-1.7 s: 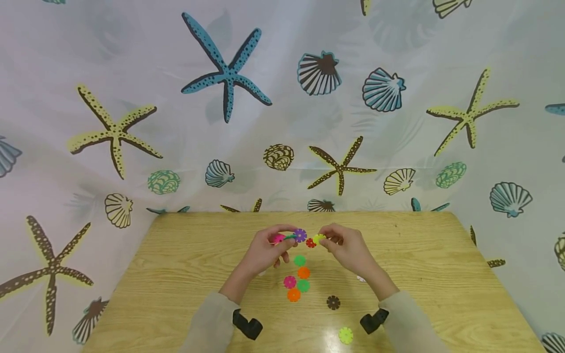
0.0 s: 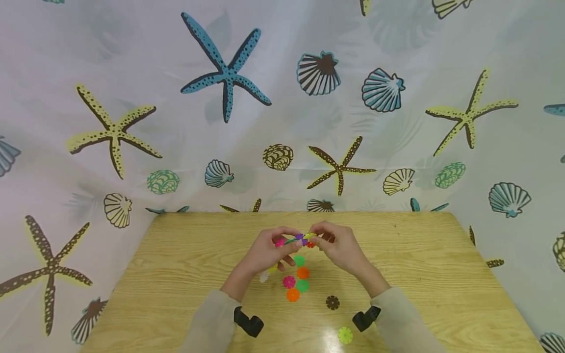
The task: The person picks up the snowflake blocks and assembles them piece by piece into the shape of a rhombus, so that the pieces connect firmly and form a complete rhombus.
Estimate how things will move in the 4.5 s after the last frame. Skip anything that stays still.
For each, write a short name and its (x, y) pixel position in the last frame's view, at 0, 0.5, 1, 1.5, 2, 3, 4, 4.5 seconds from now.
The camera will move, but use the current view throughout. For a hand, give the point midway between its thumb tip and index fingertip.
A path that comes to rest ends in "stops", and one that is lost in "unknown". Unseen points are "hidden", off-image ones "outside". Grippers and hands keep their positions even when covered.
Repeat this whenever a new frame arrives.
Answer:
orange snowflake block: (303, 274) (303, 274) (303, 274) (302, 273) (302, 273) (312, 245) (314, 234) (313, 232)
right hand: (292, 231) (294, 234) (289, 252) (285, 260) (285, 262) (295, 236) (296, 226) (296, 224)

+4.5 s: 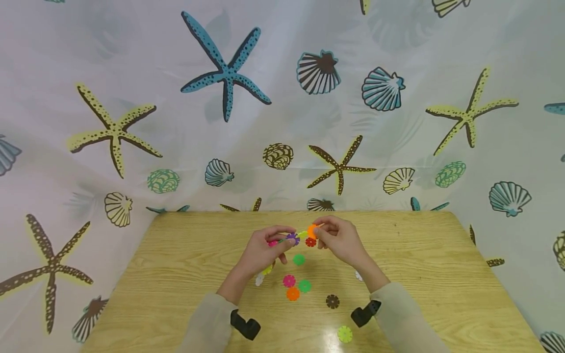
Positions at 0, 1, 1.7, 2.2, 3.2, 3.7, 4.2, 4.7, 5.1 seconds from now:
multicolored snowflake block assembly: (273, 243) (274, 244) (273, 253) (272, 255) (272, 252) (273, 252) (277, 257) stops
yellow snowflake block: (302, 233) (302, 234) (295, 240) (293, 240) (286, 233) (287, 232) (288, 233) (284, 233) (281, 233)
orange snowflake block: (313, 231) (312, 233) (306, 238) (303, 238) (295, 229) (295, 229) (294, 226) (287, 225) (283, 223)
left hand: (280, 231) (281, 229) (285, 234) (285, 233) (277, 226) (278, 226) (273, 226) (271, 223) (268, 221)
right hand: (296, 223) (295, 223) (290, 228) (291, 226) (284, 250) stops

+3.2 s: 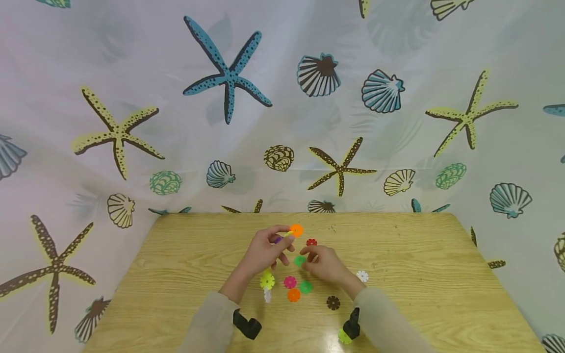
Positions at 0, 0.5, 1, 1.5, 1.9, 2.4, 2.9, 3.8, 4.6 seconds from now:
multicolored snowflake block assembly: (273, 253) (274, 253) (278, 258) (277, 261) (277, 261) (278, 262) (282, 262) (286, 264) (287, 264)
orange snowflake block: (296, 230) (296, 230) (295, 227) (287, 226) (284, 224) (283, 224) (286, 224) (291, 226) (293, 226)
green snowflake block: (299, 261) (299, 261) (300, 261) (300, 262) (300, 263) (307, 241) (302, 235) (297, 234) (297, 231)
right hand: (285, 251) (284, 252) (282, 253) (282, 253) (284, 253) (291, 237) (287, 230) (284, 232) (283, 232)

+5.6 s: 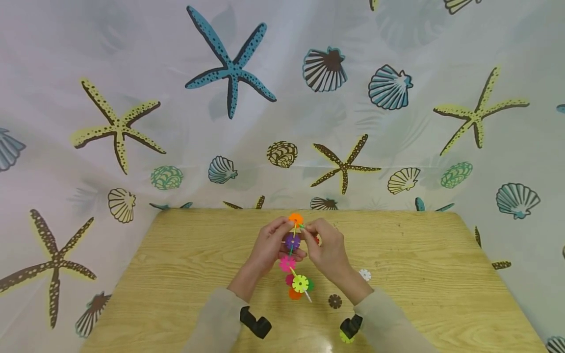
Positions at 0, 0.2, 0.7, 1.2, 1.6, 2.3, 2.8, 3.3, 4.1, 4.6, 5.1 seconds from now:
multicolored snowflake block assembly: (289, 260) (290, 260) (291, 262) (289, 263) (278, 258) (276, 256) (275, 257) (274, 255) (274, 255) (278, 256) (279, 258)
yellow snowflake block: (295, 229) (294, 229) (294, 233) (294, 235) (283, 229) (281, 227) (281, 227) (280, 227) (280, 227) (285, 229) (286, 230)
orange snowflake block: (296, 219) (295, 219) (295, 222) (296, 224) (286, 219) (284, 217) (284, 217) (283, 217) (283, 216) (287, 218) (289, 219)
green snowflake block: (311, 285) (311, 285) (311, 285) (311, 285) (311, 285) (307, 285) (307, 285) (307, 281) (304, 247) (301, 238) (301, 236)
right hand: (288, 225) (287, 226) (285, 227) (285, 231) (291, 244) (290, 275) (289, 275) (290, 267) (287, 237) (286, 229) (285, 228)

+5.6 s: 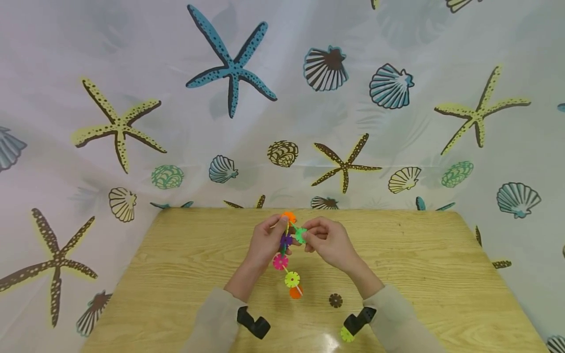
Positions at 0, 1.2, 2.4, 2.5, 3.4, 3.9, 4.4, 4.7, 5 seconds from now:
yellow snowflake block: (288, 228) (288, 227) (274, 225) (273, 225) (271, 226) (271, 226) (273, 225) stops
orange snowflake block: (290, 218) (290, 216) (273, 214) (272, 214) (271, 215) (271, 215) (272, 215) stops
green snowflake block: (296, 227) (296, 225) (281, 222) (281, 222) (280, 223) (279, 222) (281, 222) stops
green snowflake block: (301, 235) (300, 233) (288, 227) (288, 228) (287, 229) (287, 228) (289, 227) stops
pink snowflake block: (294, 280) (294, 280) (294, 280) (294, 280) (292, 282) (298, 256) (304, 238) stops
right hand: (286, 227) (287, 224) (279, 268) (278, 270) (278, 266) (283, 249) (289, 236) stops

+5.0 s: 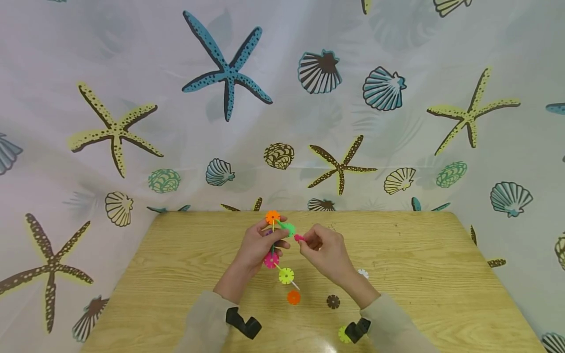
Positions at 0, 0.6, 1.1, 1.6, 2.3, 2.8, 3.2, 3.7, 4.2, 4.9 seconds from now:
right hand: (285, 237) (284, 237) (284, 238) (283, 236) (283, 245) (280, 261) (278, 269) (277, 277) (275, 280) (278, 284)

